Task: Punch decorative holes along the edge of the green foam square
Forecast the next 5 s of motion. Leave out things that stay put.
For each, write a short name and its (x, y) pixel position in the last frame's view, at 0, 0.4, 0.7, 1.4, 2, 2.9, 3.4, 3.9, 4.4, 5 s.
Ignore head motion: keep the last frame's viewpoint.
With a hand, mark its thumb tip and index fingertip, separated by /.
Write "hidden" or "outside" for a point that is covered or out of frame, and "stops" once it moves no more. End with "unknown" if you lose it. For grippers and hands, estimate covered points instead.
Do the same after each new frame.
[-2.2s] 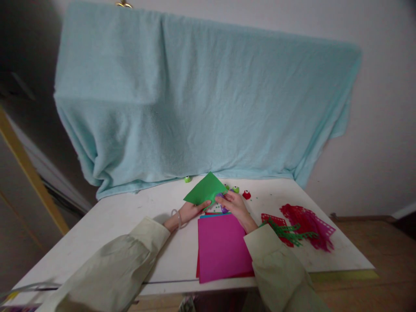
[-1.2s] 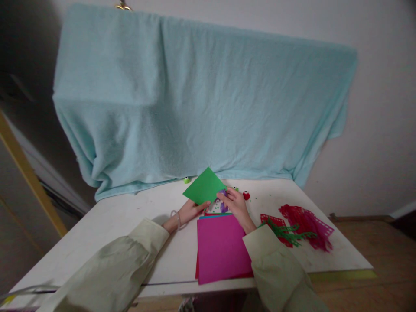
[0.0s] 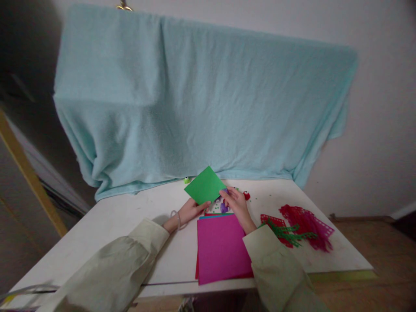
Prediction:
right hand: (222, 192)/(224, 192) (222, 192)/(223, 192) (221, 193)/(222, 193) (220, 194)/(221, 194) (223, 191)/(224, 189) (218, 198)/(219, 191) (218, 198)/(219, 193) (219, 196)/(219, 193) (217, 198)/(219, 194) (217, 200)/(216, 194)

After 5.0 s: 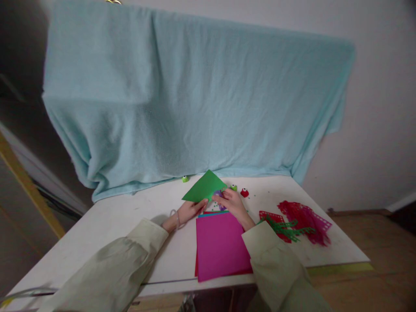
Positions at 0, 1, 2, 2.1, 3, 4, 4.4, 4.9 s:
green foam square: (205, 187) (208, 189) (191, 177) stops
purple craft punch: (218, 194) (219, 195) (227, 188) (229, 188) (229, 192) stops
red craft punch: (244, 193) (244, 193) (244, 193) (244, 193) (244, 193) (241, 193) (239, 192) (240, 185)
left hand: (207, 200)/(204, 210) (209, 203)/(204, 211) (200, 192)/(195, 205) stops
right hand: (215, 198)/(215, 192) (215, 196)/(213, 193) (225, 189)/(223, 187) (226, 189)/(227, 186) (229, 193)/(229, 190) (237, 192)/(240, 183) (240, 198)/(241, 184) (240, 187)/(243, 178)

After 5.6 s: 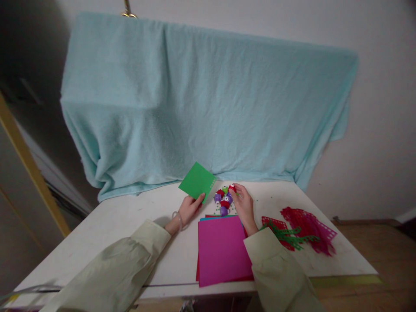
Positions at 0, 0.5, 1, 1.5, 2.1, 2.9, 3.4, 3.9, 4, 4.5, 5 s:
green foam square: (197, 181) (199, 182) (200, 183) (200, 183) (197, 181) (198, 181) (204, 187) (203, 184) (202, 183) (203, 186) (206, 189)
red craft punch: (232, 189) (231, 191) (228, 194) (214, 206) (214, 205) (229, 190) (223, 194) (223, 193) (221, 194) (219, 195) (219, 198)
left hand: (204, 196)/(200, 208) (206, 197)/(201, 209) (207, 197)/(202, 210) (207, 197)/(203, 209) (205, 195)/(200, 209) (204, 195)/(201, 207) (208, 198)/(206, 205) (208, 198)/(210, 198) (208, 198)/(210, 197) (208, 198)/(206, 200) (210, 200)/(208, 203)
right hand: (233, 190)/(234, 185) (231, 192)/(232, 185) (228, 194)/(226, 191) (226, 197)/(223, 196) (213, 212)/(214, 203) (229, 192)/(232, 183) (221, 199)/(222, 191) (222, 197)/(223, 190) (221, 198)/(223, 190) (219, 200)/(220, 194) (217, 202)/(218, 197)

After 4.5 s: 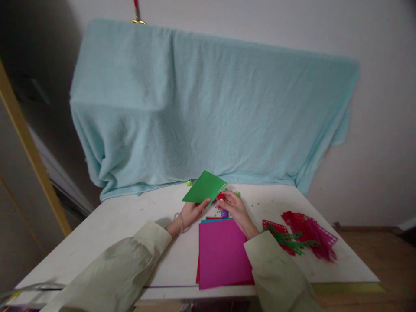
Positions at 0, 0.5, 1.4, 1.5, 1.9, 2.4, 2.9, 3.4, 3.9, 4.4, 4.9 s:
right hand: (220, 202)/(222, 196) (218, 204)/(220, 199) (216, 206)/(217, 201) (216, 206)/(217, 201) (217, 205)/(216, 201) (219, 202)/(219, 200) (217, 206)/(216, 200) (218, 205)/(217, 198) (219, 203)/(218, 200) (218, 205)/(218, 203) (219, 202)/(220, 204)

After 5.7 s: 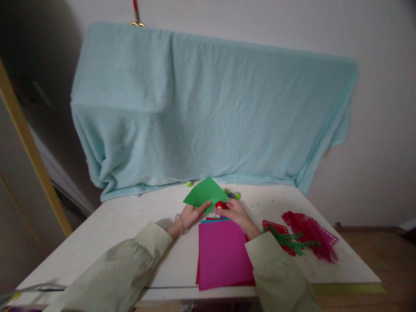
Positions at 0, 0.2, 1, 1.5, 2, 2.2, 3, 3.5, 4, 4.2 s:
red craft punch: (221, 205) (221, 205) (227, 197) (231, 195) (227, 198) (228, 198) (220, 201) stops
right hand: (216, 211)/(216, 204) (217, 211)/(216, 202) (224, 198)/(225, 198) (238, 189)/(229, 195) (233, 191)/(225, 196) (235, 191)/(225, 195) (220, 206)/(220, 198) stops

